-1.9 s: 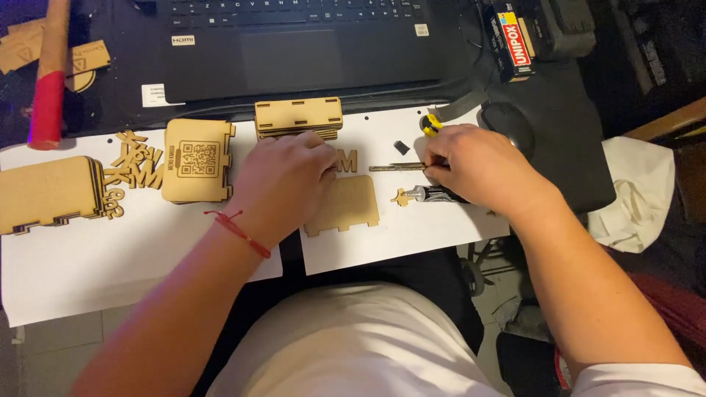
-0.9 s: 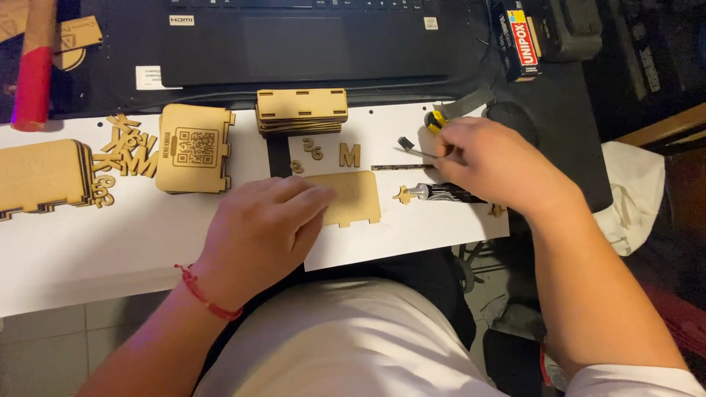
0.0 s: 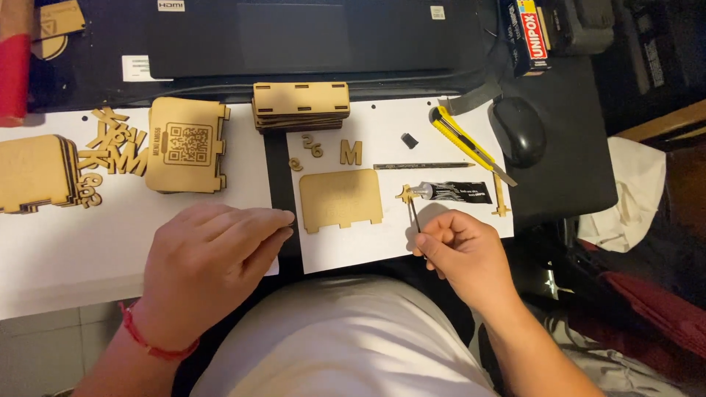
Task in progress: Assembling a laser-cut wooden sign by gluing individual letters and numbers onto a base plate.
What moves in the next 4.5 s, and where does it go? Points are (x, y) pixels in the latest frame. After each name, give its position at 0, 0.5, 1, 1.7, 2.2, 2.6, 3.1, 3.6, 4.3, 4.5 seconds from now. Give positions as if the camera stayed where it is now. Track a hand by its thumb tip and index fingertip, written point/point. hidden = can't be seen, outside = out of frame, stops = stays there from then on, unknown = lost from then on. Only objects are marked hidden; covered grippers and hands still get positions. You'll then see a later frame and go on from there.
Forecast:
wooden letter K: hidden hidden (264, 224) (273, 219) (273, 220) (273, 221) (292, 224) (373, 227) (389, 250) (389, 250)
thin wooden glue applicator stick: (418, 225) (416, 219) (418, 221) (416, 220) (418, 217) (429, 215) (441, 213) (429, 241) (435, 243) (431, 251)
left hand: (283, 227)/(284, 224) (277, 232)/(280, 228) (274, 236)/(280, 235) (272, 241)/(275, 237) (272, 242)/(277, 238) (273, 244)/(277, 238) (291, 249)/(295, 242) (361, 242)/(379, 207) (384, 270)/(390, 230) (387, 273)/(389, 227)
right hand: (419, 238)/(425, 242) (418, 233)/(422, 239) (421, 237)/(426, 238) (414, 237)/(423, 239) (420, 231)/(436, 183) (436, 228)/(435, 179) (449, 229)/(448, 192) (434, 249)/(434, 248) (448, 250)/(445, 251) (447, 257)/(443, 259)

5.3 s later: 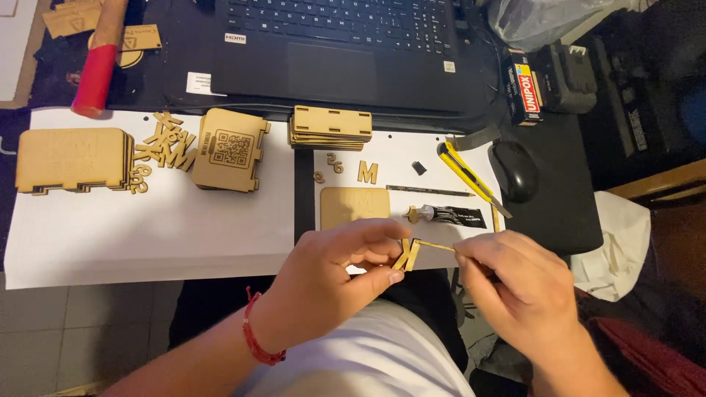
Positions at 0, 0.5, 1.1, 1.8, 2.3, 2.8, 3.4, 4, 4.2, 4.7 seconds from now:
thin wooden glue applicator stick: (447, 248) (439, 260) (438, 263) (439, 260) (444, 259) (439, 265) (440, 265) (437, 273) (444, 270) (434, 269)
left hand: (399, 275)/(408, 235) (393, 272)/(411, 231) (395, 278)/(407, 230) (396, 282)/(414, 236) (393, 279)/(410, 237) (391, 282)/(410, 239) (394, 285)/(402, 241) (400, 288)/(394, 246) stops
right hand: (466, 255)/(460, 254) (456, 267)/(450, 262) (457, 265)/(449, 257) (463, 265)/(459, 258) (463, 265)/(462, 260) (460, 273)/(454, 264) (460, 274)/(453, 265) (455, 280)/(446, 266) (472, 277)/(461, 267) (456, 280)/(447, 266)

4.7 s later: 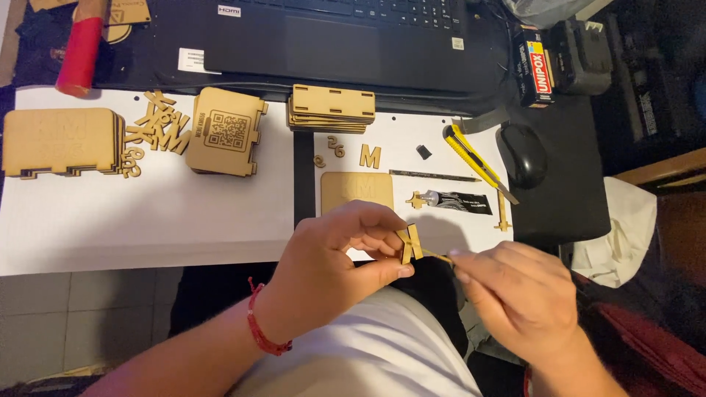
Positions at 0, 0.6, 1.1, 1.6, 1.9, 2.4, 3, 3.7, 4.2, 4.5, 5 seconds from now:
wooden letter K: (410, 244) (380, 231) (359, 226) (360, 220) (360, 222) (354, 225) (354, 224) (366, 224) (385, 230) (396, 239) (396, 244)
thin wooden glue applicator stick: (440, 257) (458, 247) (453, 223) (448, 223) (448, 224) (463, 223) (429, 221) (443, 220) (437, 249) (428, 245) (432, 249)
left hand: (410, 276)/(401, 233) (376, 254)/(373, 223) (354, 246)/(351, 217) (355, 241)/(350, 212) (355, 243)/(350, 214) (349, 245)/(345, 217) (349, 246)/(345, 214) (357, 243)/(363, 211) (378, 253)/(384, 218) (391, 264)/(402, 222) (386, 266)/(399, 228)
right hand: (463, 269)/(454, 254) (458, 254)/(457, 261) (457, 229)/(452, 231) (455, 228)/(449, 231) (453, 229)/(448, 232) (468, 228)/(465, 228) (436, 239)/(433, 244) (452, 220)/(437, 231) (451, 259)/(444, 259) (442, 256)/(440, 251) (449, 262)/(448, 251)

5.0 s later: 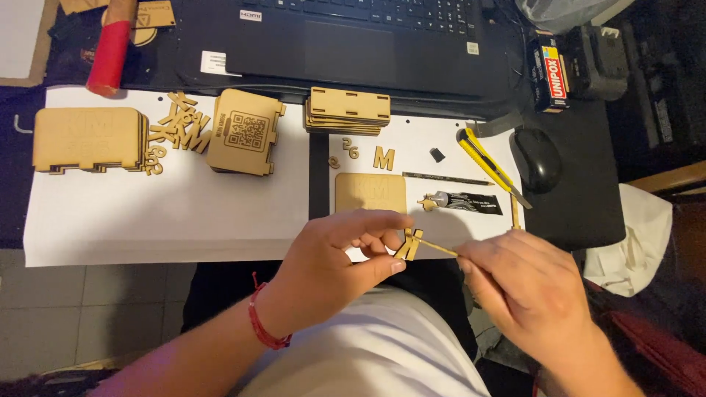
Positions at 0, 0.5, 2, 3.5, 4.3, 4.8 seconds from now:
thin wooden glue applicator stick: (446, 250) (449, 247) (451, 258) (450, 268) (452, 253) (456, 249)
left hand: (398, 266)/(412, 229) (399, 268)/(413, 230) (410, 279)/(416, 234) (405, 278)/(413, 233) stops
right hand: (463, 263)/(461, 253) (462, 256)/(461, 250) (477, 269)/(477, 259) (474, 280)/(471, 268) (470, 266)/(473, 256) (474, 258)/(476, 248)

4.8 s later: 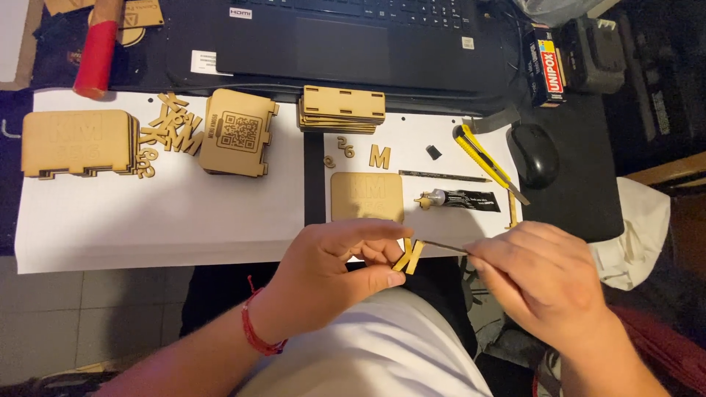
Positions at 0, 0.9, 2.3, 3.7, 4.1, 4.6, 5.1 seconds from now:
wooden letter K: (408, 256) (411, 259) (407, 259) (358, 187) stops
thin wooden glue applicator stick: (453, 248) (455, 255) (451, 250) (403, 236) (402, 237) stops
left hand: (399, 281)/(409, 237) (402, 283)/(411, 239) (400, 285)/(408, 240) (352, 196)/(354, 182) (353, 203)/(347, 184) (353, 203)/(349, 181) (355, 206)/(352, 177)
right hand: (472, 257)/(473, 247) (471, 266)/(473, 258) (471, 259)/(469, 252) (419, 235)/(410, 238) stops

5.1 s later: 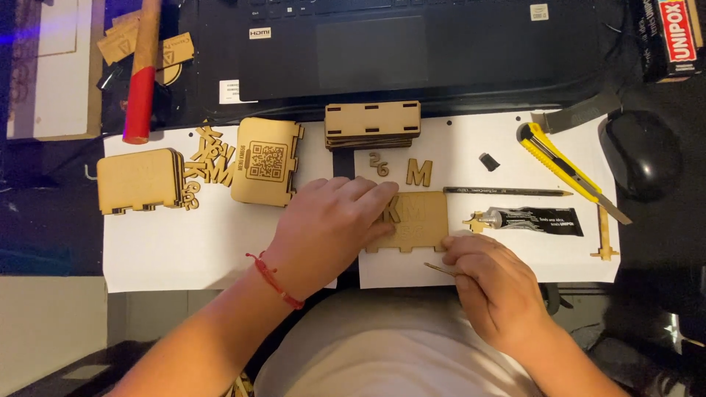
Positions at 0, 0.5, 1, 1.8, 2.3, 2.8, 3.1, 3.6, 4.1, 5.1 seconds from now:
wooden letter K: (390, 210) (390, 204) (389, 198) (389, 197) (387, 193) (388, 197) (388, 197) (387, 191) (390, 197) (393, 208)
thin wooden glue applicator stick: (448, 272) (453, 270) (458, 273) (457, 272) (457, 272) (457, 273) (457, 273) (457, 272) (463, 276) (419, 276)
left hand: (390, 229)/(384, 200) (372, 214)/(383, 210) (369, 209)/(382, 207) (374, 211)/(385, 206) (376, 209)/(388, 201) (376, 212)/(388, 200) (373, 210)/(387, 202) (366, 205)/(385, 202) (360, 211)/(372, 205) (380, 216)/(397, 203)
right hand: (464, 271)/(454, 268) (468, 273)/(457, 272) (467, 272)/(461, 275) (466, 272)/(460, 273) (465, 271)/(459, 274) (464, 272)/(460, 274) (465, 271)/(459, 274) (465, 271)/(461, 274) (475, 277)/(464, 278) (436, 276)/(430, 273)

